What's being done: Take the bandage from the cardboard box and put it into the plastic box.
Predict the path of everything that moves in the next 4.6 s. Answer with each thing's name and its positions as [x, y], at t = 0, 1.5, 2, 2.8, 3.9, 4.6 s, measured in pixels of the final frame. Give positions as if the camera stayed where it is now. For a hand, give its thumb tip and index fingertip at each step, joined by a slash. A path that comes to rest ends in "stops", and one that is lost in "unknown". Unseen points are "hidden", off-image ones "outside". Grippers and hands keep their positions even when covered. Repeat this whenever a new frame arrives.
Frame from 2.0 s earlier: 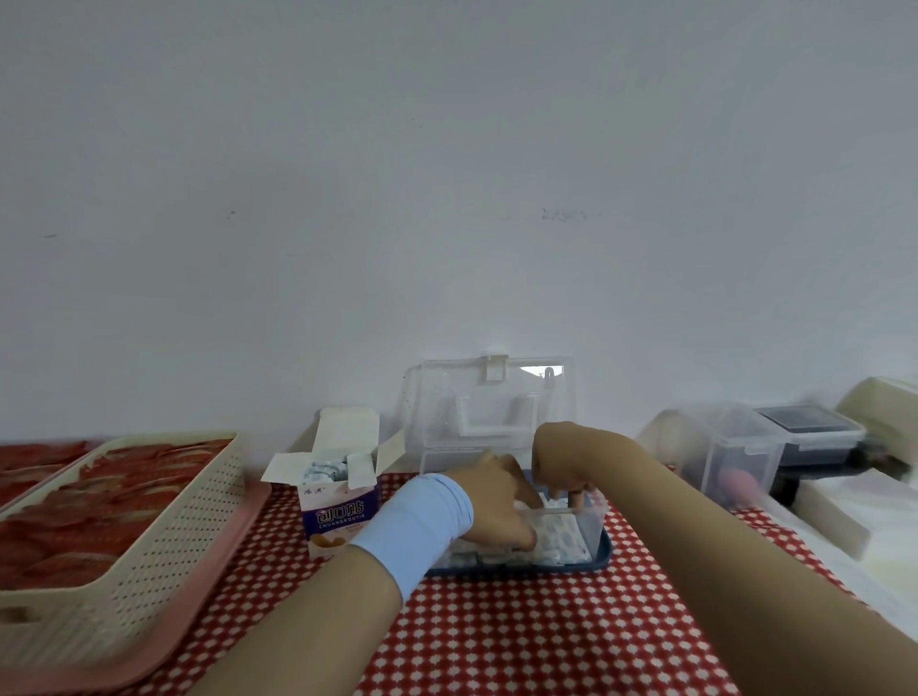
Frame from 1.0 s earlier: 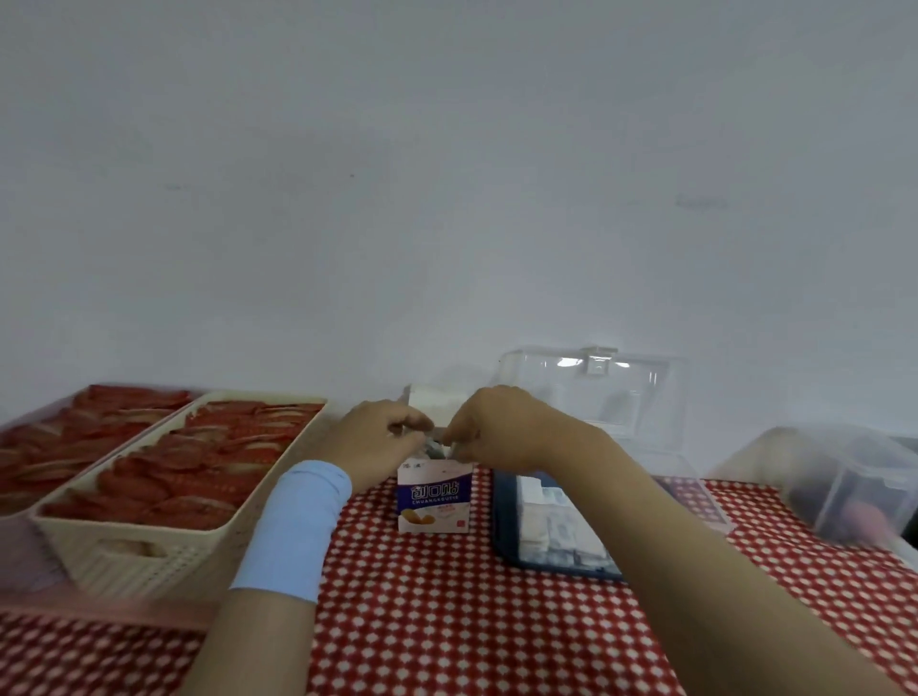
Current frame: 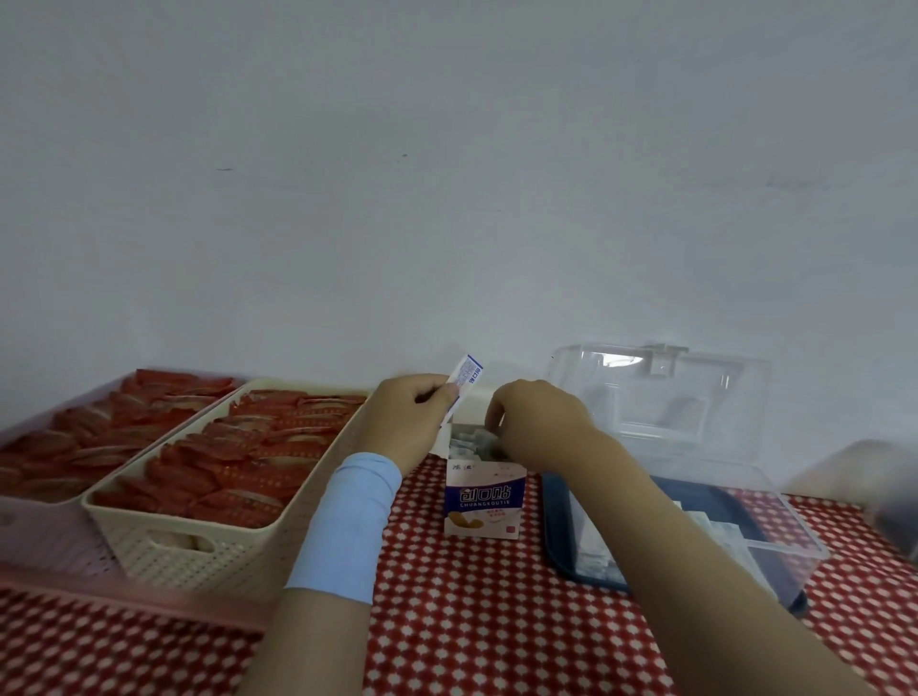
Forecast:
stack of white wrapped bandages: [460, 385] [583, 458] [599, 451] [584, 428] [586, 455] [582, 428]
left hand: [450, 384]/[468, 393] [578, 429]/[583, 436] [595, 413]/[628, 423] [589, 395]/[611, 403] [594, 439]/[613, 435] [585, 409]/[608, 416]
right hand: [494, 434]/[488, 427] [602, 417]/[596, 378] [601, 404]/[603, 366] [571, 484]/[605, 447] [617, 411]/[601, 407] [565, 511]/[596, 454]

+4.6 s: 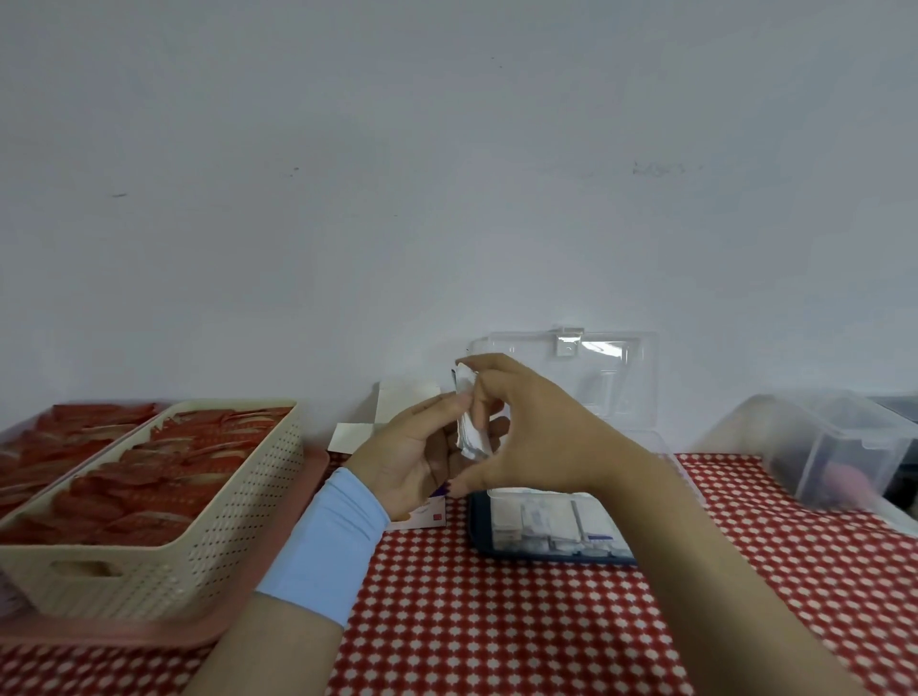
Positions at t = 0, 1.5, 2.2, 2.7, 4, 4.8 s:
stack of white wrapped bandages: [469, 412] [619, 425] [650, 515] [651, 520] [647, 510] [647, 510]
left hand: [471, 394]/[499, 399] [624, 419]/[615, 418] [635, 486]/[605, 515] [637, 486]/[607, 510] [461, 375]/[479, 377] [357, 422]/[386, 413]
right hand: [453, 491]/[481, 434] [634, 412]/[629, 409] [641, 485]/[634, 462] [636, 483]/[646, 469] [543, 373]/[514, 380] [381, 443]/[379, 447]

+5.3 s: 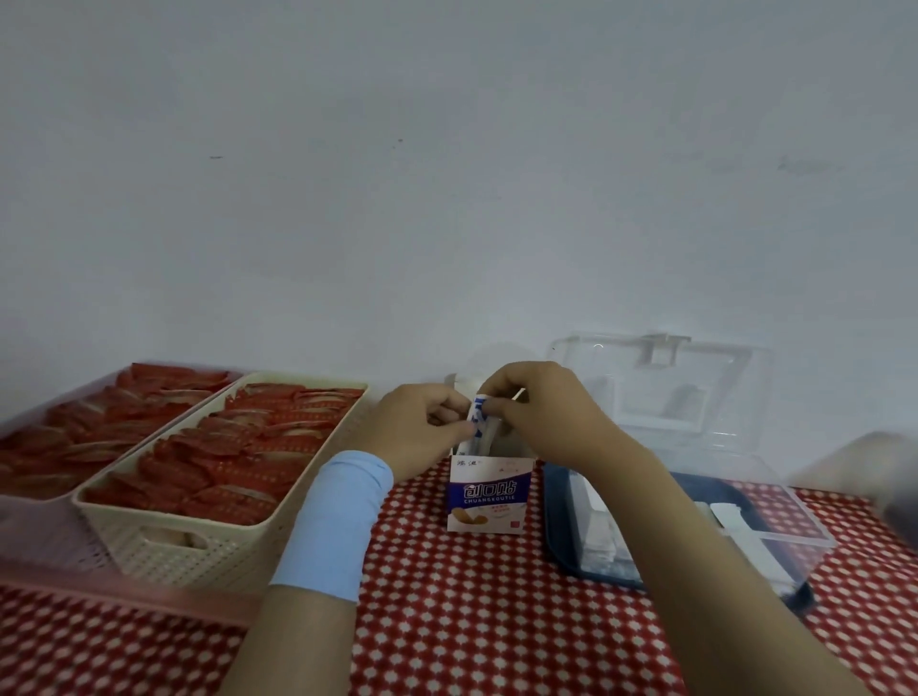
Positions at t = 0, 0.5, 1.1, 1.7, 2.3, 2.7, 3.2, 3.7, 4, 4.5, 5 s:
stack of blue-printed wrapped bandages: [479, 419] [520, 395] [613, 430] [614, 449] [677, 431] [665, 491] [662, 525] [659, 541] [654, 528] stops
left hand: [472, 421]/[480, 413] [506, 377]/[519, 388] [616, 409]/[648, 419] [620, 422]/[647, 428] [630, 422]/[639, 431] [657, 485]/[666, 487] [669, 540]/[657, 532] [663, 546]/[621, 552] [635, 445]/[659, 445] [476, 415]/[485, 410] [444, 408]/[468, 405]
right hand: [484, 401]/[477, 405] [540, 365]/[528, 368] [604, 465]/[632, 437] [636, 414]/[627, 390] [703, 408]/[689, 419] [663, 470]/[670, 481] [654, 501]/[660, 505] [660, 502]/[632, 491] [670, 421]/[648, 422] [519, 405]/[499, 404] [472, 437]/[467, 438]

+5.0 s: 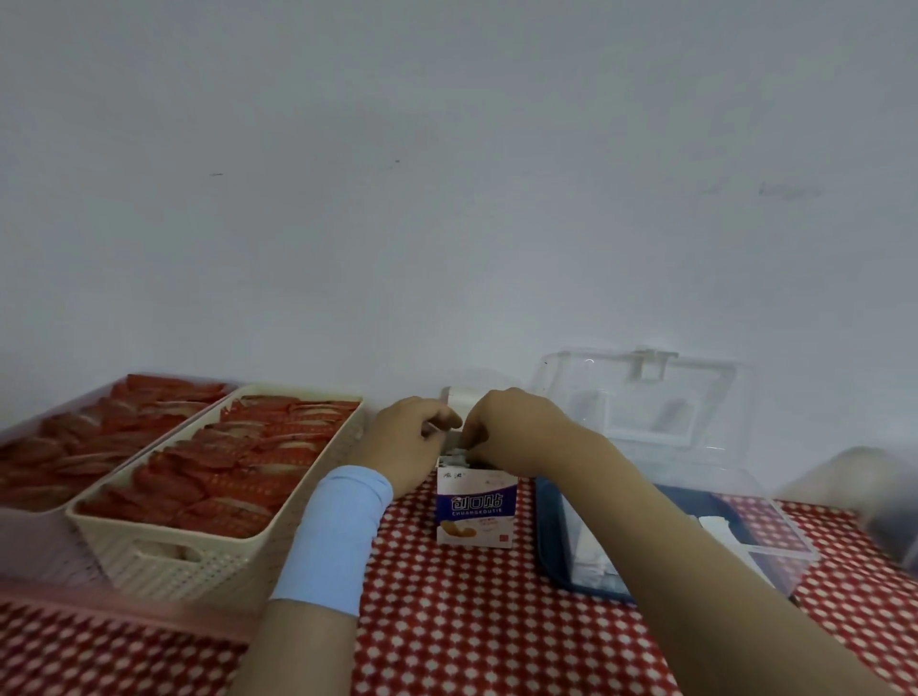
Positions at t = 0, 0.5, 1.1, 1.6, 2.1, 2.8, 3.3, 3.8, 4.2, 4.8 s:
stack of blue and white wrapped bandages: hidden [464, 439] [464, 410] [420, 410] [422, 414] [473, 398] [653, 478] [712, 444] [712, 447] [711, 473]
left hand: [438, 422]/[462, 419] [459, 428]/[462, 417] [459, 396]/[474, 394] [425, 388]/[438, 399] [433, 395]/[435, 404] [477, 375]/[486, 384] [638, 434]/[656, 438] [693, 411]/[685, 412] [688, 416]/[704, 423] [701, 456]/[714, 463]
right hand: [466, 450]/[461, 451] [474, 423]/[471, 434] [471, 369]/[461, 372] [462, 433]/[460, 443] [445, 451]/[451, 466] [545, 370]/[533, 377] [635, 420]/[632, 421] [680, 448]/[696, 384] [655, 505]/[664, 420] [696, 428]/[670, 421]

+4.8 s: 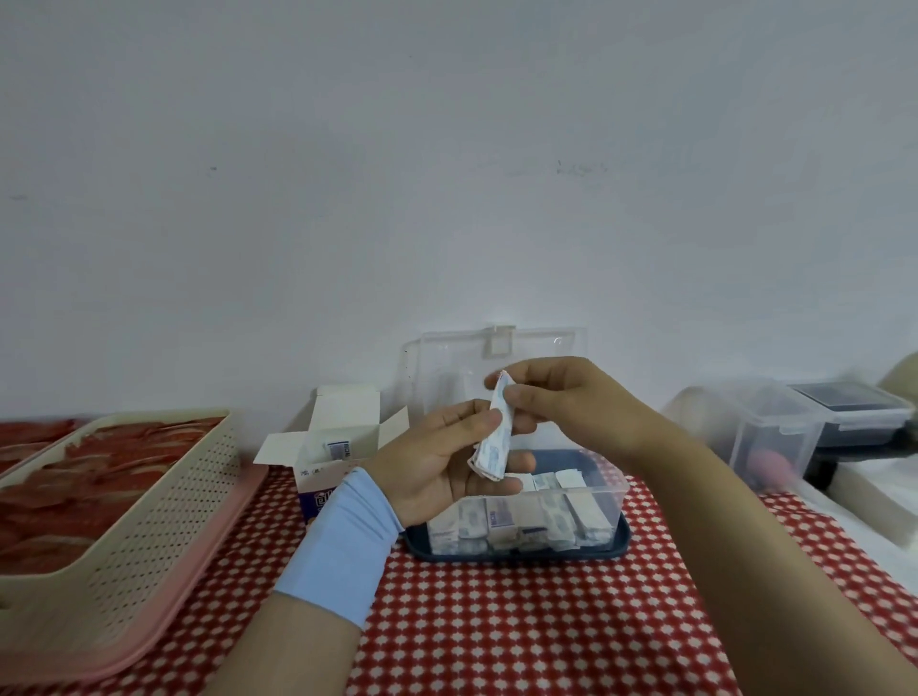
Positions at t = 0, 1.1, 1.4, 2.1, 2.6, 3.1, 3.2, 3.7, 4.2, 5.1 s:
stack of blue and white wrapped bandages: [493, 428] [556, 416] [559, 468] [561, 510] [562, 514] [554, 508] [560, 517] [576, 507] [558, 507] hidden
left hand: [499, 414]/[522, 419] [512, 408]/[514, 427] [531, 472]/[518, 492] [550, 504]/[559, 496] [553, 497]/[553, 509] [517, 455]/[533, 458] [558, 490]/[564, 491] [584, 506]/[557, 531] [519, 425]/[541, 424] [290, 425]/[321, 407]
right hand: [508, 391]/[488, 388] [566, 384]/[559, 391] [551, 431]/[552, 437] [542, 469]/[563, 474] [562, 453]/[538, 468] [573, 445]/[562, 449] [580, 448]/[563, 456] [578, 458]/[566, 458] [575, 410]/[548, 418] [313, 445]/[334, 447]

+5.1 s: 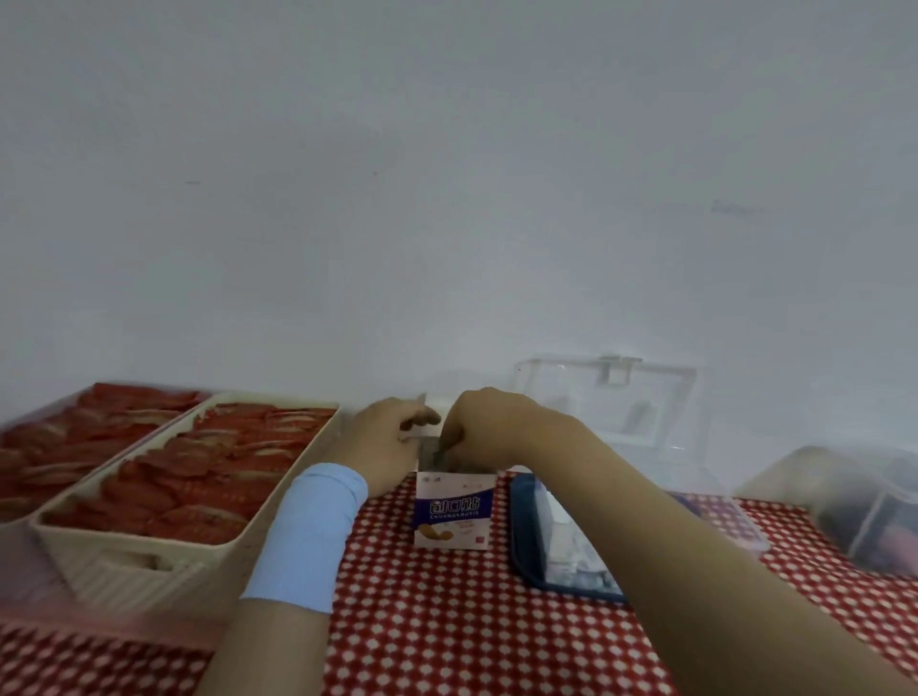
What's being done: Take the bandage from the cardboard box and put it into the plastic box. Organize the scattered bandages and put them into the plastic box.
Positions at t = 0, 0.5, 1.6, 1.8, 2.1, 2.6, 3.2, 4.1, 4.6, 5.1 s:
white and blue cardboard bandage box: [453, 508] [456, 510] [511, 507] [542, 526] [554, 498] [559, 472] [539, 509] [456, 558] [467, 564] [464, 568]
loose bunch of wrapped bandages: hidden hidden [575, 555] [610, 662] outside stops
left hand: [416, 429]/[442, 415] [449, 497]/[428, 404] [527, 547]/[534, 441] [516, 527]/[564, 457] [514, 496]/[611, 437] [521, 500]/[604, 419] [509, 560]/[503, 444] [416, 486]/[392, 416] [429, 481]/[442, 459] [431, 511]/[438, 486]
right hand: [435, 452]/[449, 457] [438, 463]/[435, 474] [618, 541]/[650, 559] [627, 606]/[632, 599] [633, 477]/[649, 488] [592, 464]/[644, 404] [556, 467]/[558, 456] [472, 489]/[488, 431] [478, 489]/[483, 461] [491, 498]/[475, 476]

